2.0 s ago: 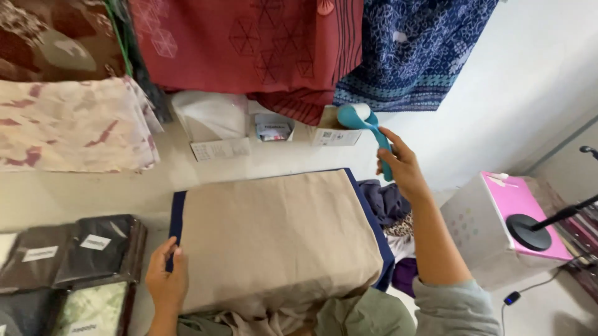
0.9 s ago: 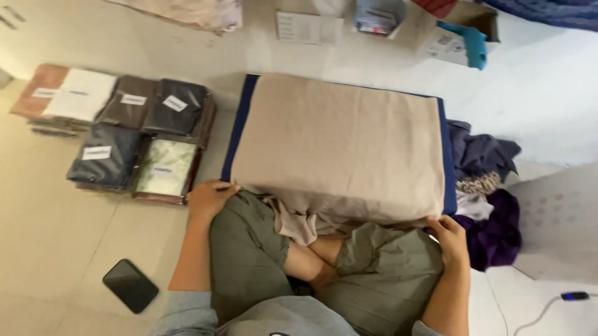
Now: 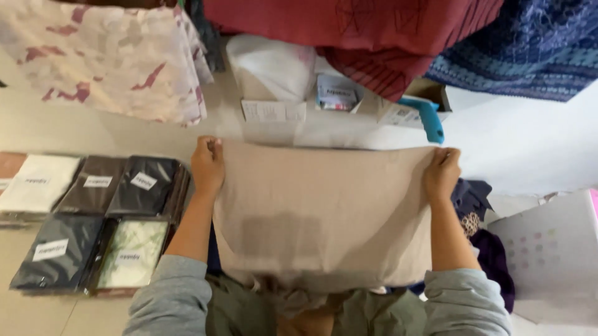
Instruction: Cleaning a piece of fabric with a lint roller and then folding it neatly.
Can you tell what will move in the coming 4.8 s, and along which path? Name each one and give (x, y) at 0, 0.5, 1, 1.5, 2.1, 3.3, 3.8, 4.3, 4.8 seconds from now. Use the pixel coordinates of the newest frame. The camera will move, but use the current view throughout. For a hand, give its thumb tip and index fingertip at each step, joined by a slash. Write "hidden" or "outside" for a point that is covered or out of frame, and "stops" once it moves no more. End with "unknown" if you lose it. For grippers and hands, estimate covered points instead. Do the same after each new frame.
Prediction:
blue lint roller: (425, 112) (425, 112) (425, 112) (428, 97) (262, 187) (291, 156) (341, 251) (324, 166) (366, 239)
left hand: (217, 141)/(215, 144) (233, 154)/(228, 158) (232, 211)/(225, 200) (202, 250)/(206, 234) (238, 213)/(238, 195) (238, 210)/(237, 194) (239, 215)/(233, 196) stops
right hand: (441, 149)/(442, 154) (406, 158)/(411, 165) (458, 112)/(445, 115) (437, 130)/(443, 102) (274, 211)/(272, 194) (297, 177)/(298, 162) (348, 292)/(351, 266) (330, 191)/(332, 172) (372, 278)/(377, 254)

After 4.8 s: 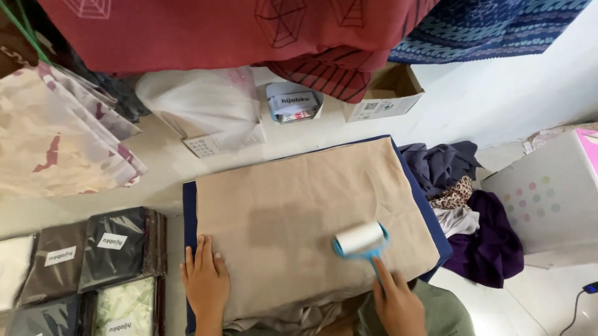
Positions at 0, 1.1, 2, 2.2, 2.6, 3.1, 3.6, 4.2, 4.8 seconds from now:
blue lint roller: (363, 244) (371, 193) (404, 215) (383, 159) (319, 224) (312, 258) (412, 221) (395, 104) (395, 104)
left hand: (218, 258)/(207, 240) (215, 260)/(206, 242) (214, 262)/(204, 243) (216, 260)/(205, 240) (207, 263)/(194, 243) (224, 268)/(216, 248) (225, 270)/(207, 249) (201, 278)/(195, 266) (204, 314)/(188, 328)
right hand: (378, 284)/(377, 259) (383, 223)/(383, 203) (416, 250)/(420, 228) (393, 183)/(394, 165) (345, 239)/(337, 227) (342, 262)/(323, 252) (453, 241)/(439, 217) (462, 156)/(436, 138) (428, 263)/(432, 267)

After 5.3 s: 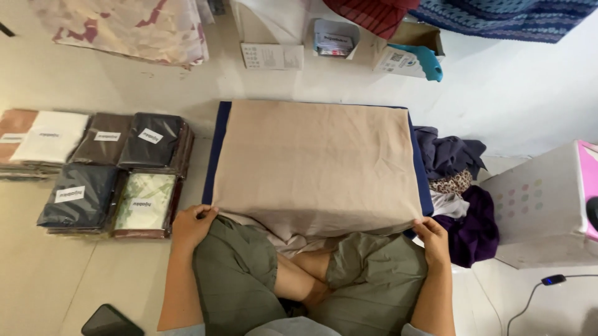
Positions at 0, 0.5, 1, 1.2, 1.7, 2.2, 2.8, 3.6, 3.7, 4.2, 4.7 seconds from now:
blue lint roller: (422, 56) (422, 56) (422, 56) (422, 56) (422, 56) (422, 56) (433, 23) (249, 114) (261, 130) (306, 148) (313, 161)
left hand: (217, 209)/(210, 211) (203, 127)/(205, 130) (229, 98)/(226, 100) (233, 101)/(231, 104) (212, 148)/(205, 143) (217, 185)/(211, 172) (236, 167)/(229, 154) (234, 164)/(227, 151) (234, 162)/(228, 149) (236, 164)/(228, 152) (233, 166)/(226, 154)
right hand: (415, 223)/(415, 220) (447, 142)/(446, 143) (409, 112)/(409, 118) (404, 116)/(408, 120) (427, 174)/(431, 174) (432, 175)/(445, 164) (441, 55)/(454, 23) (257, 135)/(257, 116) (270, 154)/(269, 136) (311, 175)/(315, 155) (317, 194)/(320, 173)

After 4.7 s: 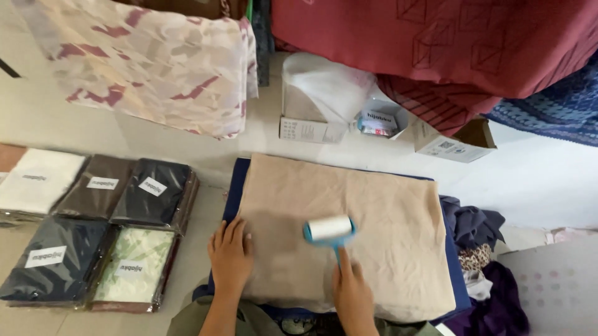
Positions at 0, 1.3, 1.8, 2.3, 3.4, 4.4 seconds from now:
blue lint roller: (332, 232) (392, 293) (390, 199) (432, 292) (349, 265) (499, 214)
left hand: (249, 237)/(242, 222) (245, 241)/(242, 226) (243, 241)/(240, 227) (245, 243)/(243, 229) (258, 237)/(253, 219) (241, 246)/(238, 231)
right hand: (335, 272)/(340, 248) outside/(406, 316) (391, 226)/(398, 208) outside/(444, 316) (375, 291)/(364, 269) (511, 250)/(517, 219)

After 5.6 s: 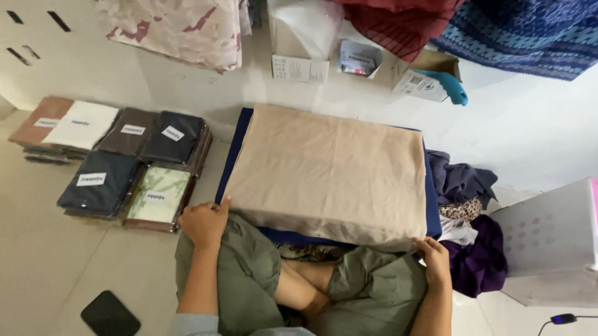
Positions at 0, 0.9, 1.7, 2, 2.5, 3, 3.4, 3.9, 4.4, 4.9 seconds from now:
blue lint roller: (446, 82) (446, 82) (446, 82) (446, 82) (435, 75) (304, 184) (295, 176) (412, 200) (306, 198) (436, 205)
beige fabric: (329, 177) (335, 163) (328, 169) stops
left hand: (227, 199)/(214, 210) (236, 140)/(231, 144) (240, 166)/(235, 168) (240, 172)/(237, 159) (236, 175)/(235, 165) (254, 172)/(256, 159) (251, 172)/(255, 159) (251, 174)/(254, 159) stops
right hand: (419, 240)/(414, 240) (437, 183)/(436, 188) (417, 201)/(421, 204) (423, 195)/(434, 193) (444, 89)/(453, 82) (330, 198)/(324, 184) (316, 183)/(309, 172) (440, 211)/(426, 197) (329, 202)/(317, 195) (467, 212)/(451, 203)

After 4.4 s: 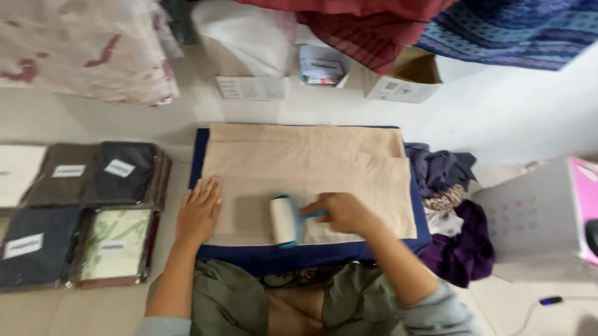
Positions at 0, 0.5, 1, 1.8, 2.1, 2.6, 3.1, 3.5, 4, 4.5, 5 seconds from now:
blue lint roller: (292, 220) (431, 210) (433, 69) (421, 78) stops
beige fabric: (308, 185) (308, 185) (308, 185) (308, 175) (309, 184) (303, 183) (304, 191) (301, 175) (304, 191) (300, 175) (304, 179)
left hand: (220, 201)/(221, 183) (222, 199)/(221, 179) (199, 236)/(211, 224) (212, 189)/(205, 192) (201, 206)/(199, 206) (216, 182)/(212, 177) (197, 185)/(195, 181) (213, 171)/(209, 168) (191, 215)/(194, 216) (212, 131)/(212, 140) (215, 138)/(212, 136)
right hand: (317, 221)/(303, 214) (463, 214)/(445, 204) (437, 90)/(443, 69) (401, 231)/(397, 220) (418, 225)/(413, 225) (394, 192)/(394, 187) (415, 197)/(417, 197) (395, 173)/(395, 169) (427, 227)/(426, 223) (398, 139)/(398, 143) (395, 137)/(396, 140)

